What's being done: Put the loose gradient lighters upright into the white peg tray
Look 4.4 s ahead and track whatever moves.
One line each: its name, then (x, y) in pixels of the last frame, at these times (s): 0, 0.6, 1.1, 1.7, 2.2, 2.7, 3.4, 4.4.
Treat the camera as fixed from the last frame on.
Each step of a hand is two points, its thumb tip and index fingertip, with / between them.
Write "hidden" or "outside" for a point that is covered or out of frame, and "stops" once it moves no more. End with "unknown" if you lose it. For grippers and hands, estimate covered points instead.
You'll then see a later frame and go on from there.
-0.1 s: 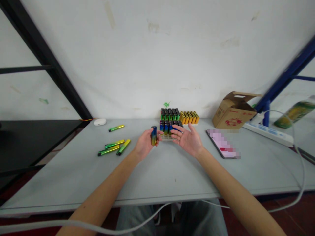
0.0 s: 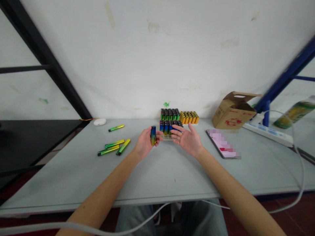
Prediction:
left hand: (151, 128)/(162, 134) (150, 127)/(150, 143) (152, 127)/(153, 143) (152, 129)/(152, 142) (153, 131)/(154, 142) (153, 131)/(154, 142) (154, 132)/(155, 141) (154, 133)/(160, 137)
right hand: (187, 123)/(174, 126) (183, 124)/(173, 127) (176, 131)/(170, 131) stops

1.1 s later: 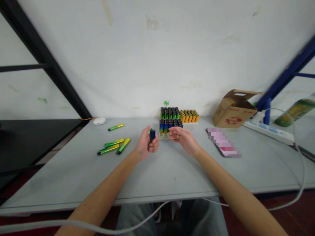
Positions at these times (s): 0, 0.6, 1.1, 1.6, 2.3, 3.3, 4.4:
blue-gold gradient lighter: (152, 136) (151, 135) (154, 136) (153, 136) (154, 136) (156, 137) (165, 140)
left hand: (152, 126)/(153, 142) (151, 128)/(151, 141) (153, 130)/(154, 141) (152, 130)/(154, 141) (154, 131)/(155, 140) (154, 132)/(160, 136) (171, 144)/(172, 142)
right hand: (176, 129)/(170, 130) (176, 130)/(170, 130) (177, 129)/(171, 130) (177, 129)/(171, 130) (177, 129)/(171, 130) (176, 129)/(171, 130) (168, 138)/(167, 133)

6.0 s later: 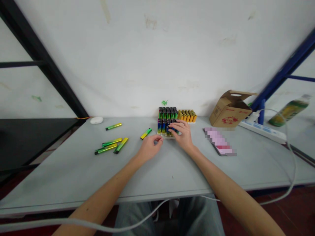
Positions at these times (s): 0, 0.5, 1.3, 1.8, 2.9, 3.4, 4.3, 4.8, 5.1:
green-gold gradient lighter: (146, 134) (146, 134) (146, 134) (146, 134) (161, 135) (162, 136) (165, 139) (162, 138) (161, 135)
left hand: (163, 139)/(164, 142) (163, 139)/(164, 142) (158, 137)/(160, 138) (147, 136)/(145, 136) (164, 141)/(163, 138) (171, 144)/(171, 147) (173, 146)/(172, 152) (170, 144)/(173, 149) (164, 137)/(165, 148)
right hand: (170, 129)/(168, 126) (174, 129)/(171, 123) (175, 134)/(171, 125) (162, 152)/(158, 145) (167, 134)/(165, 133) (174, 129)/(165, 127) (187, 120)/(166, 126) (187, 120)/(168, 124) (172, 131)/(167, 134)

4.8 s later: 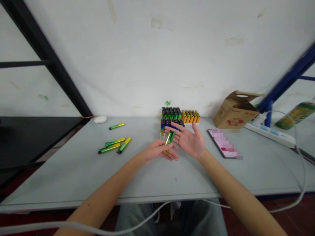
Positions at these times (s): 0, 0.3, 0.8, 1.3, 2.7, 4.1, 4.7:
green-gold gradient lighter: (169, 140) (167, 137) (169, 139) (169, 140) (168, 143) (167, 140) (154, 131)
left hand: (174, 145)/(176, 150) (168, 138)/(168, 149) (175, 144)/(171, 151) (176, 145)/(174, 156) (171, 144)/(177, 155) (172, 144)/(172, 151) (159, 131)/(160, 133)
right hand: (191, 121)/(172, 124) (176, 132)/(171, 134) (172, 135)/(168, 135) (173, 134)/(168, 135) (174, 135)/(171, 136) (177, 130)/(171, 132) (188, 122)/(173, 124)

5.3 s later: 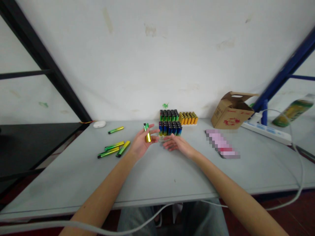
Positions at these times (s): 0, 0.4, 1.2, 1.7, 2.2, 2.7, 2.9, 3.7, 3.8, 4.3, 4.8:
green-gold gradient lighter: (147, 132) (147, 135) (146, 135) (144, 135) (147, 136) (150, 138) (151, 137) (150, 138) (150, 138) (154, 138) (162, 139)
left hand: (151, 129)/(155, 126) (146, 126)/(152, 135) (146, 126)/(146, 140) (143, 126)/(144, 139) (146, 129)/(147, 140) (149, 132)/(151, 142) (150, 132)/(151, 143) (148, 129)/(152, 141) (148, 130)/(153, 139) (155, 134)/(158, 136) (167, 140)/(163, 139)
right hand: (171, 133)/(163, 140) (163, 153)/(160, 145) (164, 154)/(160, 149) (163, 155)/(160, 149) (164, 154)/(161, 148) (164, 155)/(160, 148) (164, 155)/(160, 149) (164, 155)/(161, 149) (164, 155)/(161, 149) (164, 154)/(161, 148) (171, 137)/(169, 131)

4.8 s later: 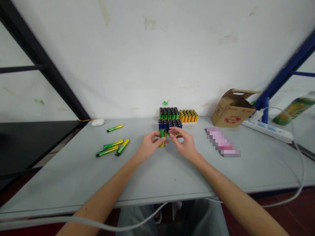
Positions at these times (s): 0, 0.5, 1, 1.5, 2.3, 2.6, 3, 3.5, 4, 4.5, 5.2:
green-gold gradient lighter: (162, 138) (166, 137) (168, 137) (166, 130) stops
green-gold gradient lighter: (123, 147) (123, 147) (123, 147) (123, 147) (123, 147) (123, 147) (123, 147) (123, 147) (139, 138) (152, 136) (153, 129)
left hand: (166, 138)/(163, 138) (169, 142)/(168, 139) (168, 144)/(168, 141) (157, 138)/(158, 136) (158, 140)/(158, 135) (158, 140)/(158, 135) (158, 140)/(159, 137) (152, 138)/(151, 138) (151, 142)/(158, 139) (150, 140)/(152, 138) (155, 135)/(156, 133)
right hand: (171, 136)/(169, 129) (169, 136)/(169, 131) (172, 134)/(170, 129) (170, 131)/(168, 128) (169, 131)/(167, 128) (168, 132)/(166, 129) (170, 133)/(167, 124) (174, 136)/(170, 133) (167, 146)/(164, 147) (167, 146)/(165, 148) (167, 144)/(163, 143)

